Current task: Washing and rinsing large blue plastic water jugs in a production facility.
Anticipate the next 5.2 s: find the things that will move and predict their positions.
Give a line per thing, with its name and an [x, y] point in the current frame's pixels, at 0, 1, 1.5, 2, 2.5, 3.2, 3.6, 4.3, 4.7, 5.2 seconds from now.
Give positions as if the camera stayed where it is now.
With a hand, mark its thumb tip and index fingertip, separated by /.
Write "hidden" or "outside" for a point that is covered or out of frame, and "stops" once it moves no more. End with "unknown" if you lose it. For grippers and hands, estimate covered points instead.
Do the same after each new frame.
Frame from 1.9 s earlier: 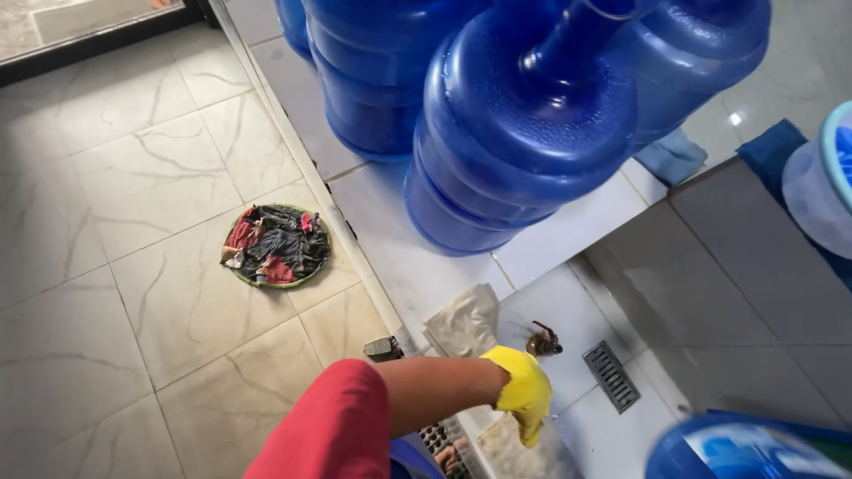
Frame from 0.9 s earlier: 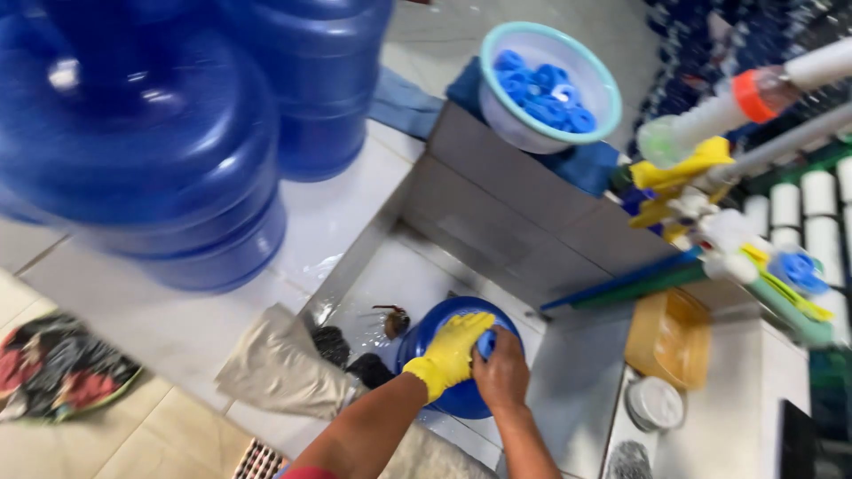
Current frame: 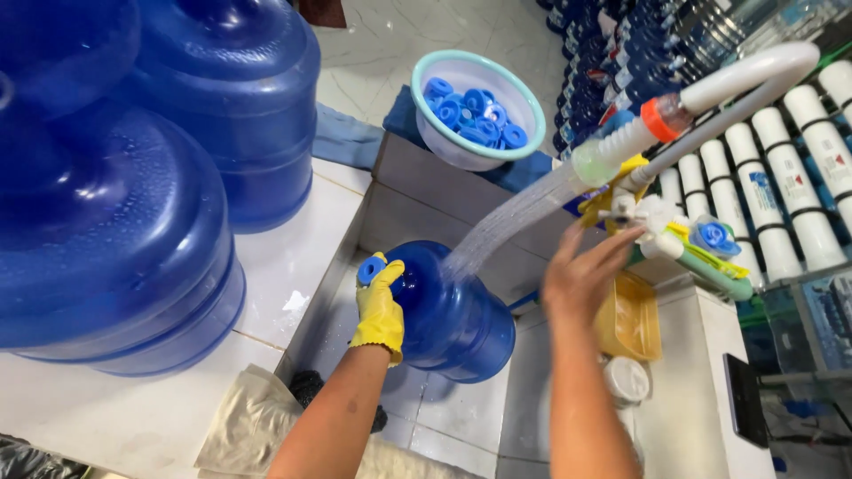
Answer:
large blue water jug: [439, 313] [444, 309] [470, 363] [469, 365] [469, 365] [469, 365] [469, 365] [473, 365] [459, 374] [443, 375]
dark flat scouring pad: [377, 418] [377, 418] [377, 418] [377, 418] [353, 378] [424, 374] [501, 413] [631, 308] [580, 330] [484, 347]
left hand: [409, 268]/[381, 260] [421, 290]/[406, 259] [518, 363]/[498, 325] [361, 392]/[349, 374] [348, 381]/[354, 365] [439, 388]/[413, 365] [455, 392]/[458, 384] [503, 375]/[490, 335] [486, 390]/[486, 352] [480, 382]/[485, 358]
right hand: [578, 231]/[643, 227] [634, 204]/[668, 217] [487, 453]/[502, 434] [409, 434]/[396, 435] [354, 394]/[365, 387] [428, 390]/[431, 366] [495, 410]/[490, 391] [626, 314]/[620, 306] [563, 348]/[566, 330] [473, 364]/[483, 346]

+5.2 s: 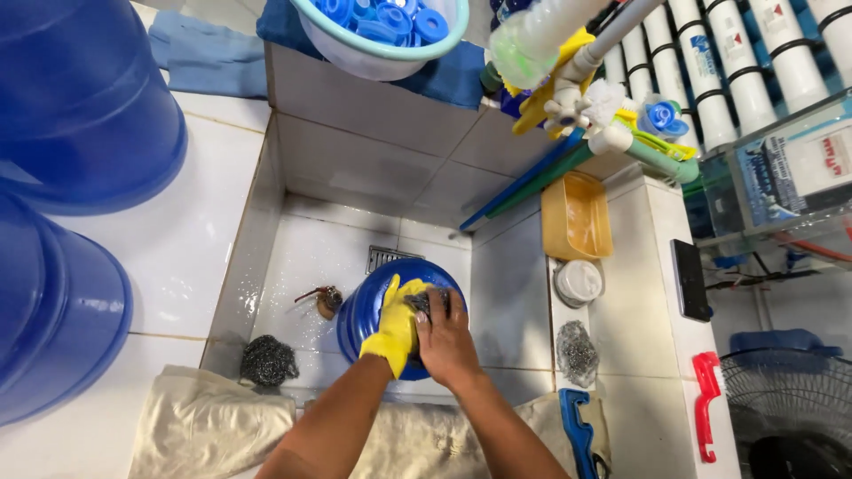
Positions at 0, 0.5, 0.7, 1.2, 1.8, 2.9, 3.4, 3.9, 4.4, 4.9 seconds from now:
dark flat scouring pad: [423, 303] [420, 290] [427, 287] [484, 311] [441, 331] [468, 313] [420, 305] [454, 312] [420, 317] [420, 305]
left hand: [435, 320]/[437, 295] [432, 303]/[424, 294] [441, 318]/[431, 307] [442, 335]/[445, 300] [435, 329]/[434, 280] [442, 328]/[425, 274] [439, 330]/[418, 281] [440, 322]/[433, 276] [429, 315]/[431, 277] [429, 294]/[430, 267]
right hand: [421, 312]/[430, 288] [427, 292]/[434, 293] [435, 277]/[439, 289] [497, 282]/[509, 287] [442, 284]/[441, 286] [488, 280]/[481, 271] [413, 275]/[421, 290] [486, 281]/[489, 284] [422, 287]/[427, 288] [436, 302]/[436, 281]

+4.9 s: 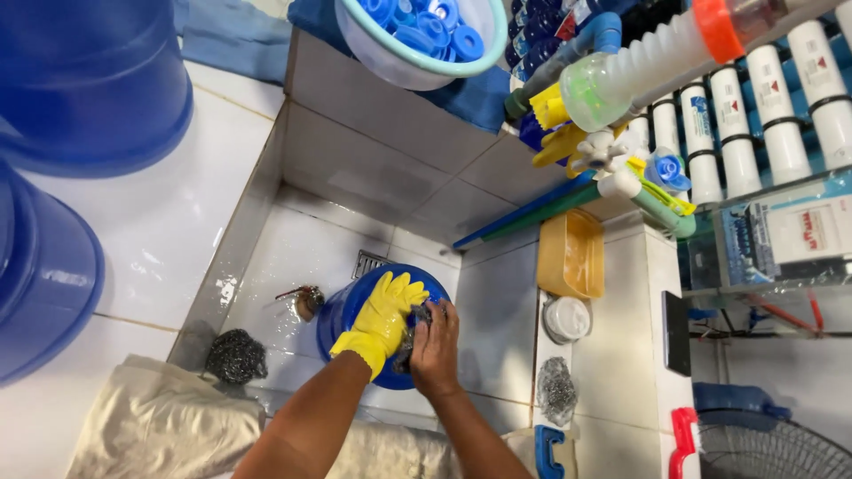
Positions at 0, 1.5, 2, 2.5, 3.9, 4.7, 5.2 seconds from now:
large blue water jug: [383, 325] [387, 329] [384, 323] [391, 324] [369, 287] [385, 303] [400, 322]
dark flat scouring pad: [414, 330] [448, 310] hidden hidden [317, 375] [345, 364] hidden
silver steel wool scrubber: [556, 390] [556, 390] [556, 390] [556, 390] [556, 390] [549, 366] [414, 275]
left hand: [415, 313]/[421, 286] [425, 354]/[425, 282] [438, 333]/[439, 304] [434, 331]/[437, 312] [355, 253]/[335, 242] [338, 255]/[309, 258] [371, 286]/[347, 268]
right hand: [425, 324]/[428, 302] [441, 316]/[452, 299] [380, 370]/[383, 338] [406, 376]/[404, 354] [320, 382]/[311, 370] [539, 377]/[550, 366] [419, 277]/[405, 268]

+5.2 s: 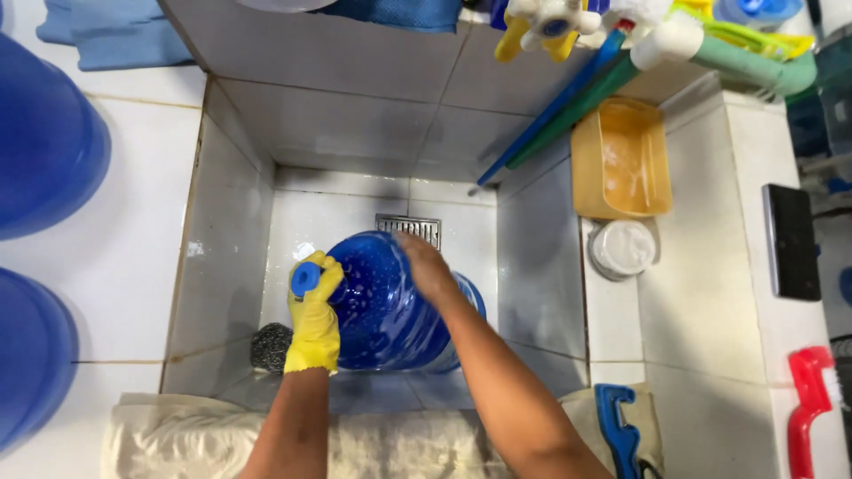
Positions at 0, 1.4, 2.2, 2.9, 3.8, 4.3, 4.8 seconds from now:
large blue water jug: [393, 303] [375, 305] [373, 312] [372, 307] [373, 315] [370, 308] [366, 320]
silver steel wool scrubber: [397, 246] [364, 254] [356, 240] [402, 255] [369, 252] [401, 296] [421, 284]
left hand: [346, 270]/[318, 254] [311, 279]/[300, 255] [311, 276]/[298, 255] [297, 280]/[285, 260] [298, 272]/[280, 262] [288, 272]/[273, 274] [285, 285]/[263, 284]
right hand: [408, 246]/[395, 237] [363, 256]/[365, 254] [359, 241]/[357, 234] [397, 267]/[395, 256] [372, 261]/[366, 258] [387, 321]/[394, 284] [413, 276]/[413, 275]

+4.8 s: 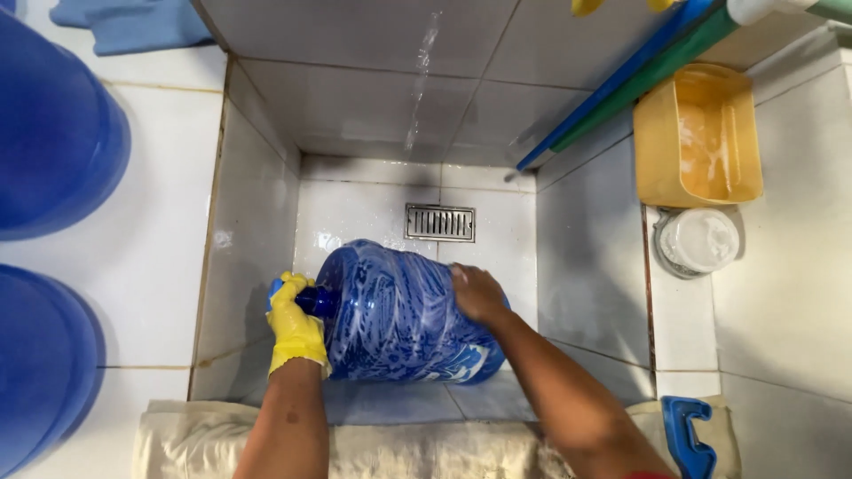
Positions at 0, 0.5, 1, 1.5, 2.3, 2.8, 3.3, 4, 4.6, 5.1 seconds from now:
large blue water jug: [399, 315] [400, 311] [418, 305] [403, 307] [403, 308] [402, 302] [408, 309] [398, 315] [399, 313] [421, 307]
silver steel wool scrubber: [457, 275] [463, 265] [383, 274] [436, 247] [480, 273] [411, 261] [405, 249] [418, 259] [489, 302] [404, 247]
left hand: [312, 281]/[289, 280] [300, 282]/[286, 278] [336, 261]/[319, 253] [331, 266]/[314, 256] [308, 271]/[293, 258] [299, 263]/[283, 267] [319, 265]/[296, 257] [300, 274]/[285, 262] [298, 283]/[286, 272] [341, 271]/[331, 253]
right hand: [447, 267]/[446, 264] [448, 250]/[454, 258] [364, 303]/[355, 282] [430, 239]/[419, 235] [474, 261]/[474, 263] [398, 291]/[391, 251] [394, 257]/[388, 234] [410, 253]/[402, 249] [479, 302]/[492, 286] [392, 247]/[402, 246]

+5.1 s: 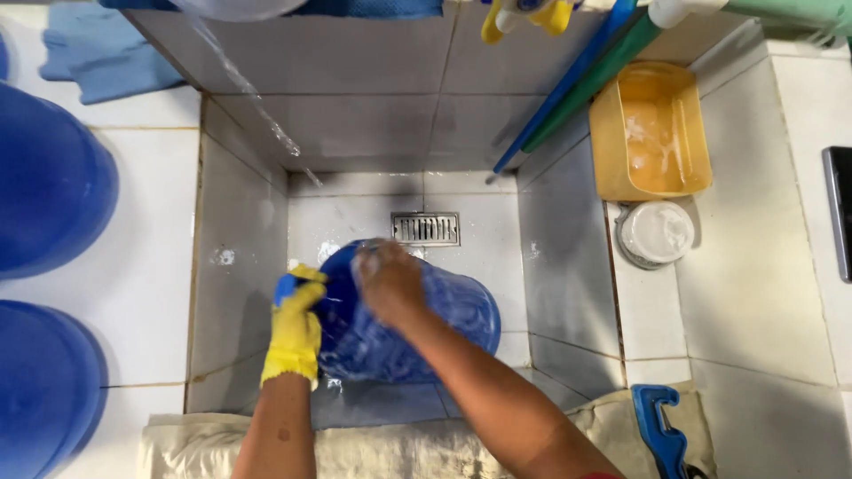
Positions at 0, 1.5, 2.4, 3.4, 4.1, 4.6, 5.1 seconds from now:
large blue water jug: [399, 314] [380, 328] [380, 321] [378, 323] [379, 325] [389, 323] [393, 321]
silver steel wool scrubber: [371, 259] [429, 274] [384, 283] [427, 304] [456, 280] [371, 298] [404, 278]
left hand: [321, 286]/[311, 270] [278, 304]/[267, 295] [276, 294]/[267, 283] [276, 300]/[265, 293] [276, 305]/[264, 299] [287, 291]/[264, 294] [312, 305]/[298, 283]
right hand: [358, 261]/[372, 258] [420, 272]/[419, 265] [367, 286]/[375, 271] [422, 309]/[423, 293] [450, 267]/[447, 280] [367, 302]/[361, 288] [389, 271]/[393, 264]

